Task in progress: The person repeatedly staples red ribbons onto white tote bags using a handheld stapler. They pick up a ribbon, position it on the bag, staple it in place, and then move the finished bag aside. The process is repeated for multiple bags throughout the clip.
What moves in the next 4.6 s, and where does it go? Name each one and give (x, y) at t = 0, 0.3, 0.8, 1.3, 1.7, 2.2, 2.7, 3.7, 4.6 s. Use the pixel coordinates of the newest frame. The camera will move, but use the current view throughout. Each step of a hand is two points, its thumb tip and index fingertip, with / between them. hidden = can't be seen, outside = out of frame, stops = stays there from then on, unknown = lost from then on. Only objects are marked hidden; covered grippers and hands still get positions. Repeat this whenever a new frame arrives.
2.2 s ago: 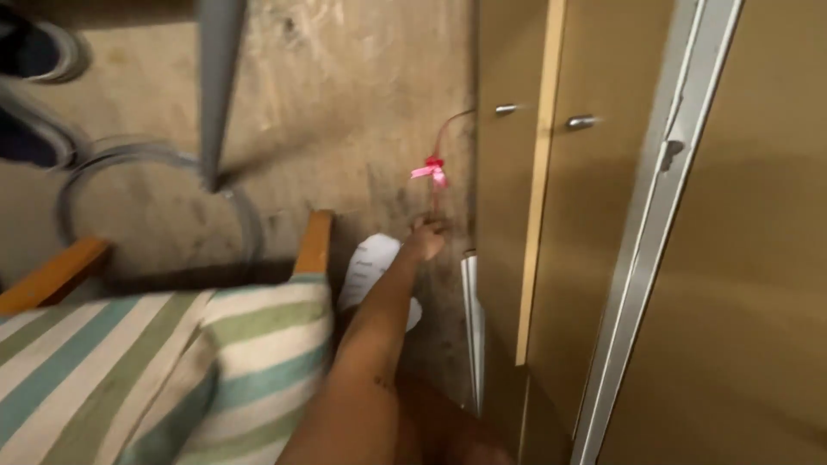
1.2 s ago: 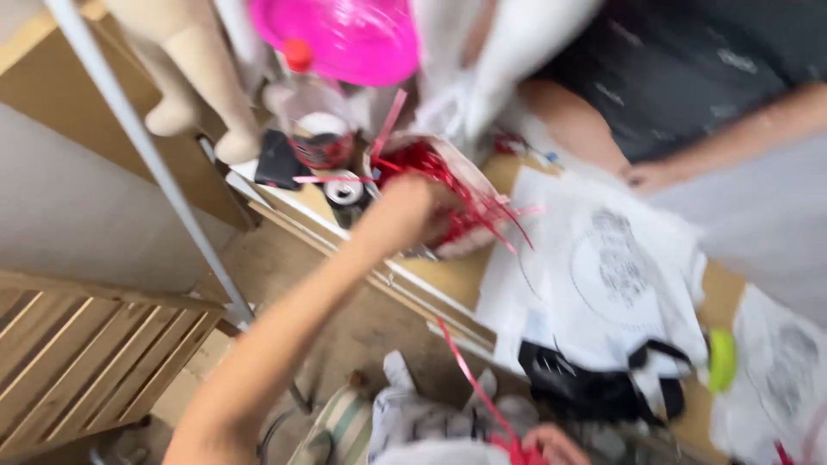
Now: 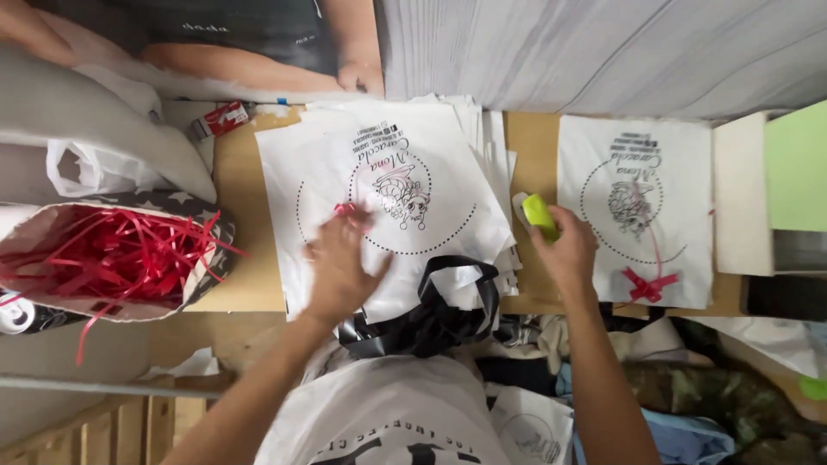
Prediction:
red ribbon bow: (348, 212) (327, 162) stops
lime green stapler: (538, 217) (567, 243) (495, 313) (485, 308) (468, 316) (546, 260) stops
white printed tote bag: (407, 204) (415, 200) (411, 207) (411, 205) (398, 203) (383, 204) (379, 204) (386, 204) (389, 210)
left hand: (390, 250)/(373, 219) (443, 326)/(457, 314) (451, 308)/(438, 277) (437, 296)/(431, 286) (410, 277)/(402, 269) (385, 283)/(379, 276) (331, 276)/(307, 271) (306, 261)/(310, 265) (316, 272)/(313, 281)
right hand: (530, 231)/(548, 210) (566, 256)/(585, 233) (489, 319)/(490, 296) (477, 313)/(483, 289) (462, 324)/(472, 300) (540, 269)/(558, 248) (455, 251)/(472, 257) (463, 271)/(477, 265) (470, 271)/(475, 268)

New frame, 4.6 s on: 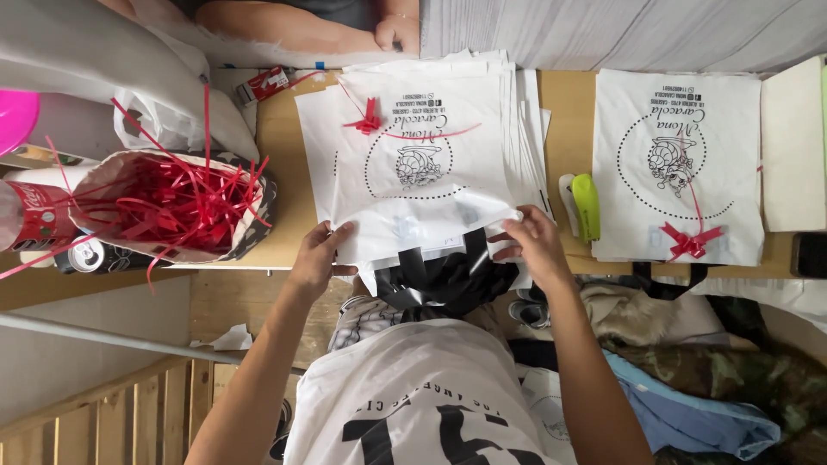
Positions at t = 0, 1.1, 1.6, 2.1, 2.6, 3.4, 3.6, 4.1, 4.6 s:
red ribbon bow: (368, 120) (368, 120) (368, 120) (368, 120) (368, 120) (368, 120) (368, 120) (373, 138) (412, 212)
lime green stapler: (584, 207) (584, 207) (584, 207) (582, 206) (487, 256) (469, 253) (459, 245) stops
left hand: (352, 223)/(349, 233) (364, 222)/(358, 231) (367, 228)/(360, 233) (435, 254)/(432, 236) (446, 269)/(444, 261) (432, 245)/(432, 240) (431, 252)/(431, 244) (376, 148)/(380, 125) (421, 189)/(422, 196)
right hand: (503, 220)/(508, 218) (512, 215)/(518, 211) (520, 211)/(526, 204) (570, 229)/(592, 216) (496, 279)/(505, 255) (470, 273)/(487, 260) (455, 266)/(471, 257) (438, 257)/(459, 258) (447, 259)/(460, 263)

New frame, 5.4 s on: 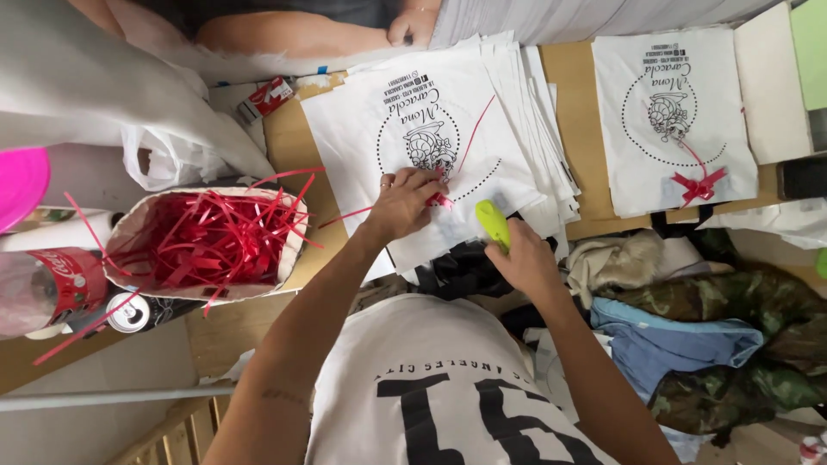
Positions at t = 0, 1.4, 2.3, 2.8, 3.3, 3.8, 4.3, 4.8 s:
red ribbon bow: (438, 195) (465, 209) (454, 202) (451, 178) (446, 169) (454, 182) (461, 199) (463, 197)
white printed tote bag: (437, 158) (429, 158) (425, 155) (417, 154) stops
left hand: (426, 212)/(442, 195) (460, 216)/(455, 209) (446, 208)/(455, 193) (449, 194)/(445, 172) (443, 183)/(440, 172) (444, 192)/(444, 182) (457, 208)/(453, 207) (465, 206)/(466, 209)
right hand: (495, 242)/(507, 242) (490, 245)/(485, 204) (471, 234)/(484, 197) (457, 190)/(450, 171) (447, 192)/(449, 144) (463, 184)/(452, 164) (463, 188)/(454, 188) (473, 237)/(493, 207)

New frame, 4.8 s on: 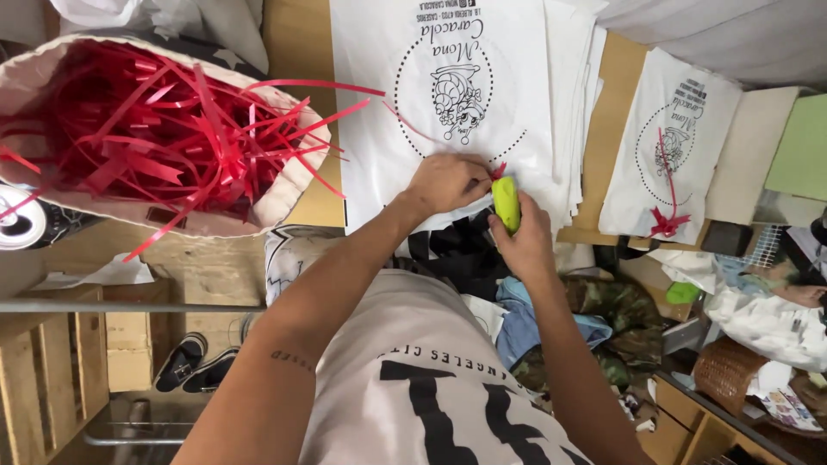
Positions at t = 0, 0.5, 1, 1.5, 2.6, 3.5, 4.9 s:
red ribbon bow: (495, 173) (485, 183) (481, 176) (478, 181) (470, 187) (466, 187) (476, 188)
lime green stapler: (505, 204) (508, 203) (500, 200) (494, 208) (486, 212) (480, 210) (479, 210)
left hand: (495, 183)/(488, 185) (484, 195)/(493, 188) (481, 191)/(495, 179) (476, 199)/(493, 187) (464, 206)/(487, 190) stops
right hand: (491, 219)/(519, 193) (502, 217)/(513, 183) (492, 220)/(499, 183) (490, 221)/(496, 190) (480, 225)/(487, 192) (476, 222)/(479, 192) (474, 223)/(476, 195)

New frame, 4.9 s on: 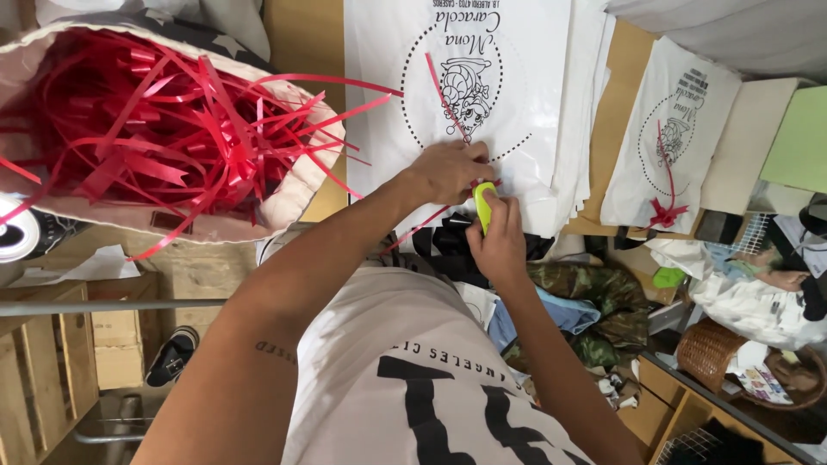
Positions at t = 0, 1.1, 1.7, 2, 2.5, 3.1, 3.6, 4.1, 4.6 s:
left hand: (468, 195)/(488, 183) (466, 194)/(472, 181) (477, 191)/(475, 186) (468, 192)/(476, 181) (470, 198)/(483, 185) (470, 205)/(485, 196) stops
right hand: (481, 221)/(485, 193) (488, 219)/(493, 191) (494, 212)/(497, 184) (497, 210)/(501, 182) (495, 210)/(495, 181) (488, 218)/(487, 191) (472, 212)/(481, 199) (470, 201)/(480, 200) (467, 199)/(479, 201)

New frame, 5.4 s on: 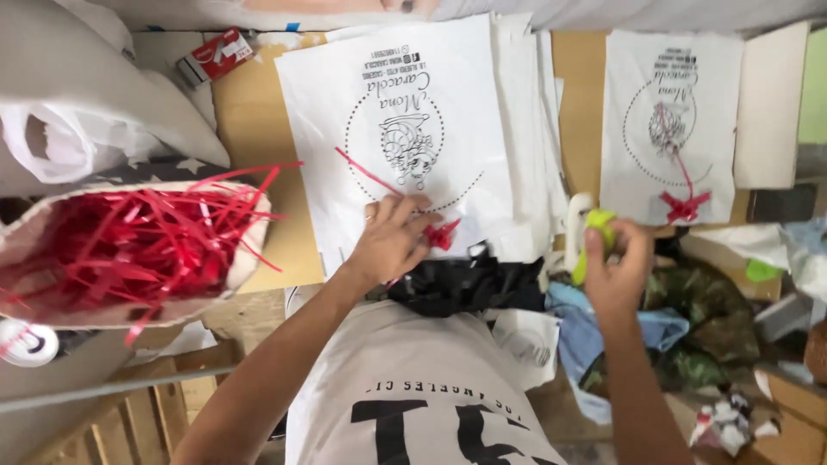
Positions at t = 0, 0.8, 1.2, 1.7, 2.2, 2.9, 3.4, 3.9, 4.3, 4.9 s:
red ribbon bow: (441, 235) (635, 228) (758, 224) (690, 202) (698, 196) (690, 204) (709, 205) stops
lime green stapler: (589, 242) (621, 150) (621, 150) (621, 150) (621, 150) (621, 150) (621, 150) (621, 150) (621, 150) (612, 168)
white printed tote bag: (411, 146) (569, 162) (785, 159) (736, 133) (717, 127) (714, 133) (703, 130) (718, 122) (704, 128) (719, 135)
left hand: (426, 241)/(435, 222) (630, 217)/(628, 195) (762, 321)/(793, 319) (656, 257)/(686, 243) (659, 276)/(693, 244) (633, 231)/(637, 213) (726, 134)/(718, 102) (734, 129)/(726, 99) (747, 118)/(723, 91) (488, 321)/(475, 306)
right hand: (588, 233)/(612, 225) (603, 231)/(578, 227) (718, 228)/(681, 212) (814, 198)/(780, 197) (738, 205)/(764, 196) (734, 215)/(735, 216) (738, 234)/(740, 234) (737, 219)/(746, 229) (748, 223)/(741, 224) (597, 204)/(622, 181)

